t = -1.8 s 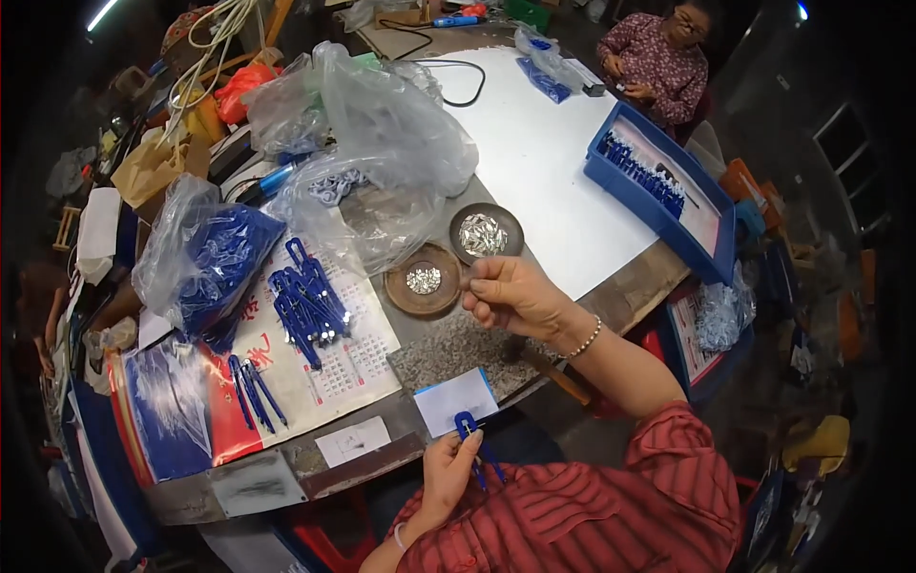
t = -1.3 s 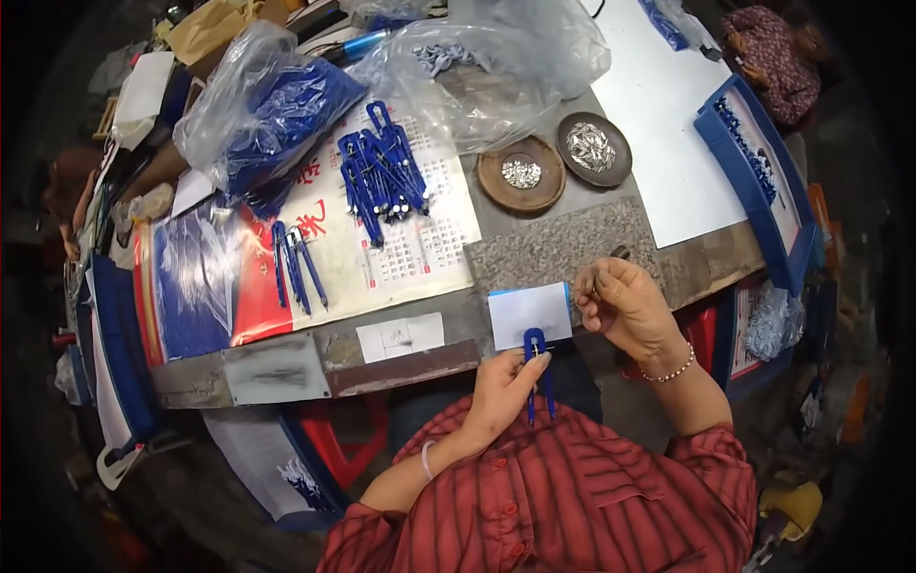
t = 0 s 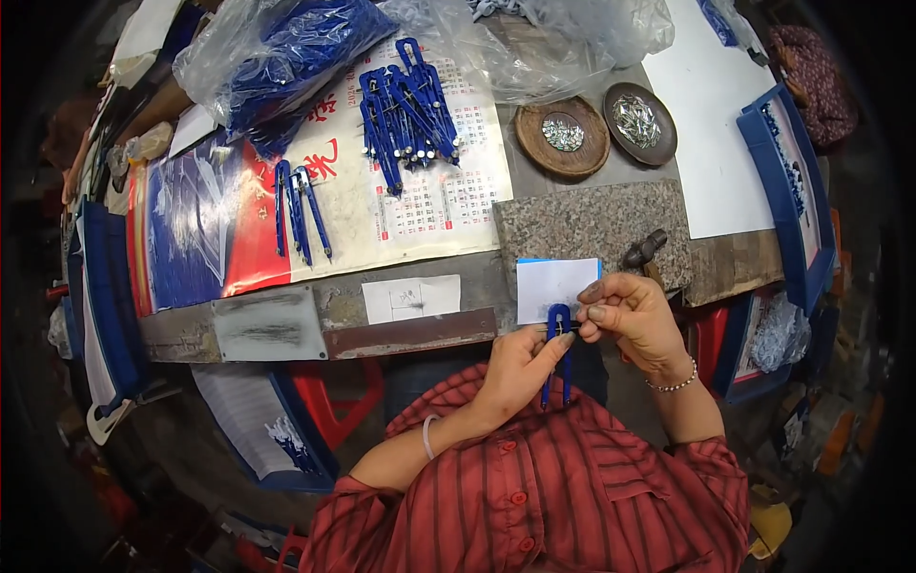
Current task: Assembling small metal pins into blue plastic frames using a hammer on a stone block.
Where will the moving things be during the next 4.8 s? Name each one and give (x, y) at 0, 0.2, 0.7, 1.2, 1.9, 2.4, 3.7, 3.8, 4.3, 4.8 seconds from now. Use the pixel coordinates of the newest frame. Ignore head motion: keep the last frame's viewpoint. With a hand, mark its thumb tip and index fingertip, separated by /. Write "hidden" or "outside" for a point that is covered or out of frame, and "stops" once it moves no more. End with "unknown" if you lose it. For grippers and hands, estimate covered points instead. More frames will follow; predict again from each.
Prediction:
hammer with wooden handle: (648, 261) (648, 261) (648, 261) (648, 261) (648, 261) (648, 261) (649, 271) (651, 273) (606, 339) (587, 332)
right hand: (593, 308)/(587, 297) (593, 303)/(592, 297) (586, 339)/(597, 334) (564, 389)/(575, 388) (567, 385)/(577, 379) (568, 323)/(572, 307) (655, 314)/(663, 273) (667, 319)/(673, 277) (613, 369)/(618, 326) (600, 354)/(601, 310)

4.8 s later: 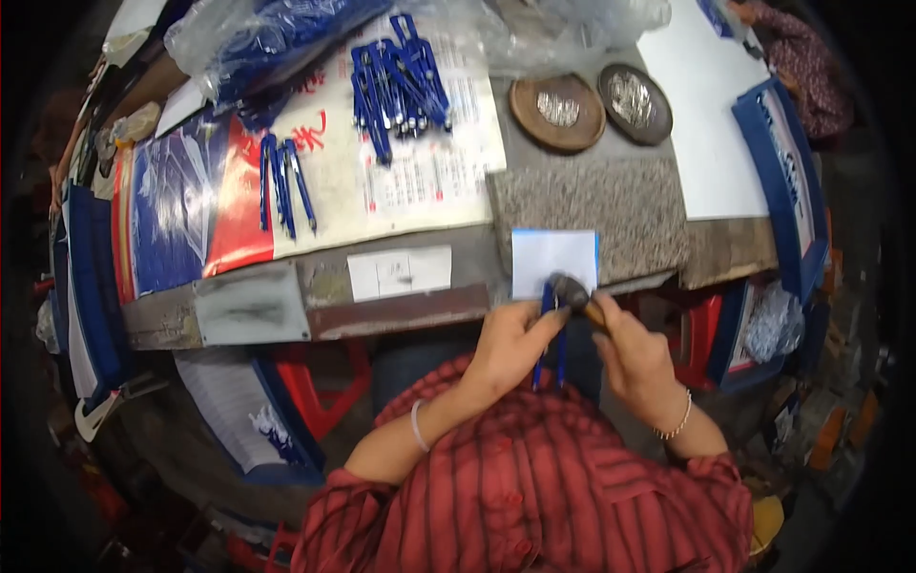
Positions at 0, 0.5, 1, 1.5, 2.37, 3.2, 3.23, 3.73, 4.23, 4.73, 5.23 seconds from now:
blue plastic compass frame: (551, 324) (551, 326) (553, 319) (560, 359) (493, 296) (268, 182) (267, 181) (266, 163) (264, 181) stops
blue plastic compass frame: hidden hidden hidden hidden hidden hidden hidden hidden hidden (393, 106) (417, 174)
hammer with wooden handle: (587, 307) (587, 302) (610, 284) (643, 267) stops
left hand: (564, 312)/(550, 332) (562, 312)/(548, 335) (562, 312)/(546, 337) (572, 349)/(562, 355) (489, 336)/(490, 311) (281, 212)/(285, 205) (276, 207)/(280, 201) (278, 169)/(264, 168) (376, 94)/(368, 94) (384, 83)/(381, 89) (412, 134)/(406, 115)
right hand: (599, 334)/(600, 285) (602, 341)/(605, 293) (619, 319)/(623, 276) (570, 314)/(560, 282) (502, 345)/(505, 347) (475, 336)/(466, 319) (473, 341)/(465, 324) (469, 364)/(464, 343) (516, 321)/(511, 296) (488, 356)/(479, 332) (513, 278)/(512, 237)

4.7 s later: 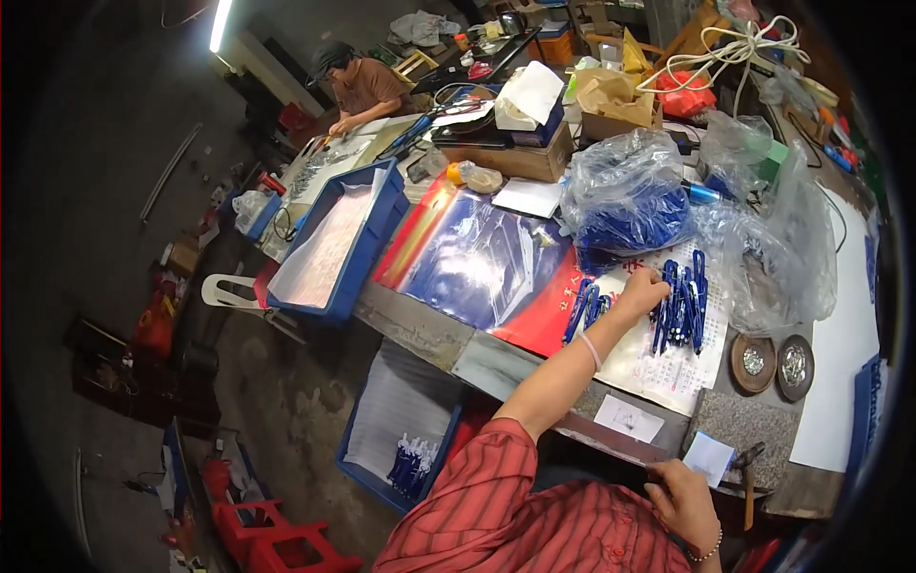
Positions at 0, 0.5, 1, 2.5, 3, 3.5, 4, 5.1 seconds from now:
blue plastic compass frame: (663, 308) (678, 370) (708, 420) (696, 480) (681, 491) (681, 496) (680, 496) (668, 499)
left hand: (666, 289)/(661, 291) (688, 348)/(688, 334) (699, 434)/(706, 408) (686, 495)/(686, 485) (674, 503)/(678, 497) (677, 505)/(681, 502) (678, 505)/(679, 501) (673, 500)/(666, 503)
right hand: (649, 489)/(653, 473) (690, 450)/(700, 427) (674, 452)/(675, 431) (672, 506)/(670, 497) (659, 516)/(659, 510) (664, 520)/(658, 522) (663, 517)/(660, 520) (655, 521)/(651, 529)

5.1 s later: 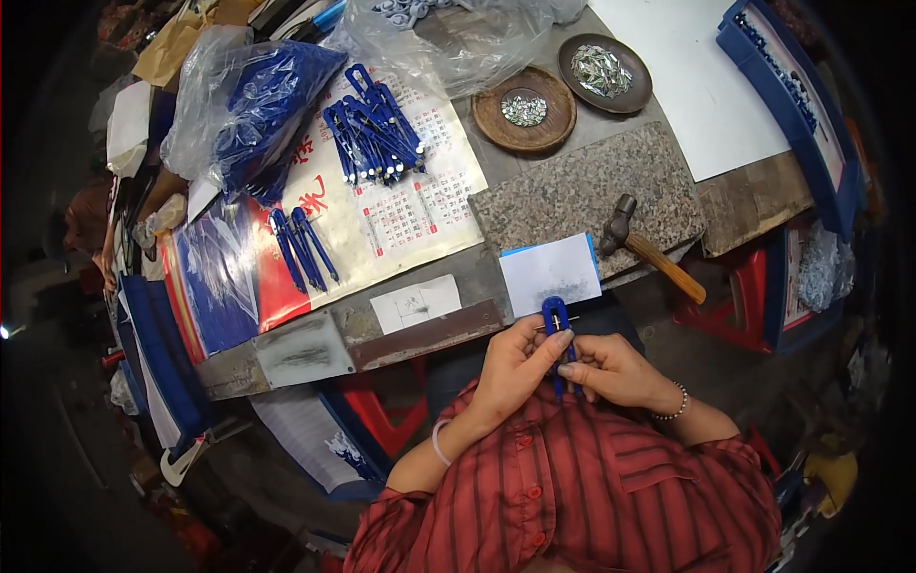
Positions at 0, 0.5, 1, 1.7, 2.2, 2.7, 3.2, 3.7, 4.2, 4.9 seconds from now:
left hand: (562, 335)/(561, 339) (565, 329)/(566, 328) (565, 326)/(565, 332) (570, 322)/(562, 339) stops
right hand: (563, 370)/(569, 376) (564, 364)/(570, 371) (569, 367)/(581, 367) (563, 114)/(558, 103) (537, 97)/(545, 87) (576, 113)/(584, 108) (616, 241)/(612, 233) (586, 283)/(587, 276) (578, 310)/(567, 290) (577, 306)/(569, 287)

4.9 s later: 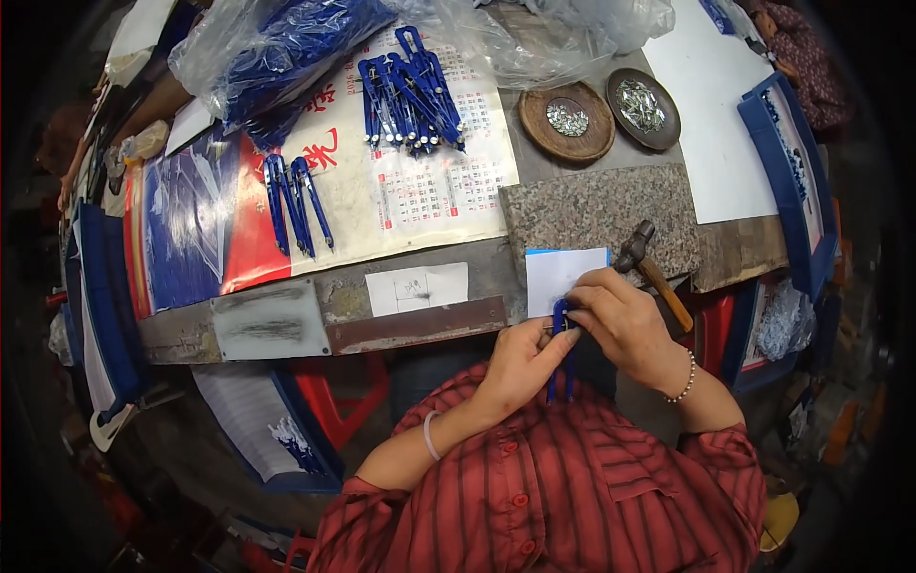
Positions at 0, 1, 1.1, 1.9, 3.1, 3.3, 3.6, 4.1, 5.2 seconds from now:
blue plastic compass frame: (561, 341) (562, 338) (562, 339) (562, 336) (513, 322) (510, 317) (498, 308) (270, 206) (271, 198)
hammer with wooden handle: (650, 271) (685, 414) (632, 353) (635, 268) (649, 273) stops
left hand: (574, 333)/(563, 344) (572, 330)/(560, 347) (572, 329)/(559, 347) (571, 331)/(553, 350) (515, 354)/(518, 329) (511, 350)/(515, 329) (497, 340)/(499, 323) (289, 228)/(297, 223) (437, 277)/(428, 252)
right hand: (580, 317)/(579, 297) (617, 364)/(622, 322) (614, 361)/(616, 319) (646, 304)/(654, 264) (524, 368)/(524, 363) (521, 365)/(519, 358) (506, 359)/(504, 349) (475, 367)/(464, 347) (444, 120)/(453, 85)

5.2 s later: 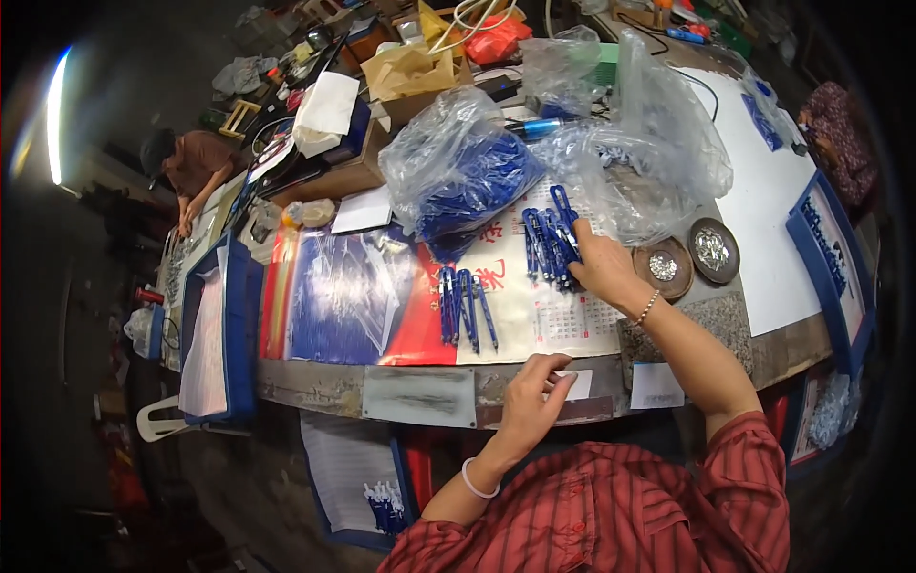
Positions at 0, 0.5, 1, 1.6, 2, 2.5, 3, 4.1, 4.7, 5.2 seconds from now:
blue plastic compass frame: (568, 236) (574, 296) (629, 397) (645, 426) (650, 431) (646, 434) (647, 434) (659, 418) (652, 421) (630, 428)
left hand: (571, 378)/(566, 360) (586, 342)/(580, 314) (624, 408)/(631, 400) (646, 436)/(641, 435) (653, 439)/(653, 430) (651, 438)/(649, 434) (648, 442)/(648, 433) (659, 429)/(659, 421) (654, 430)/(654, 423) (630, 439)/(633, 429)
right hand: (578, 263)/(586, 237) (594, 328)/(600, 281) (626, 425)/(627, 412) (644, 449)/(646, 452) (650, 452)/(650, 450) (644, 455)/(648, 453) (644, 456)/(650, 452) (651, 441)/(654, 440) (645, 446)/(649, 443) (626, 453)/(632, 450)

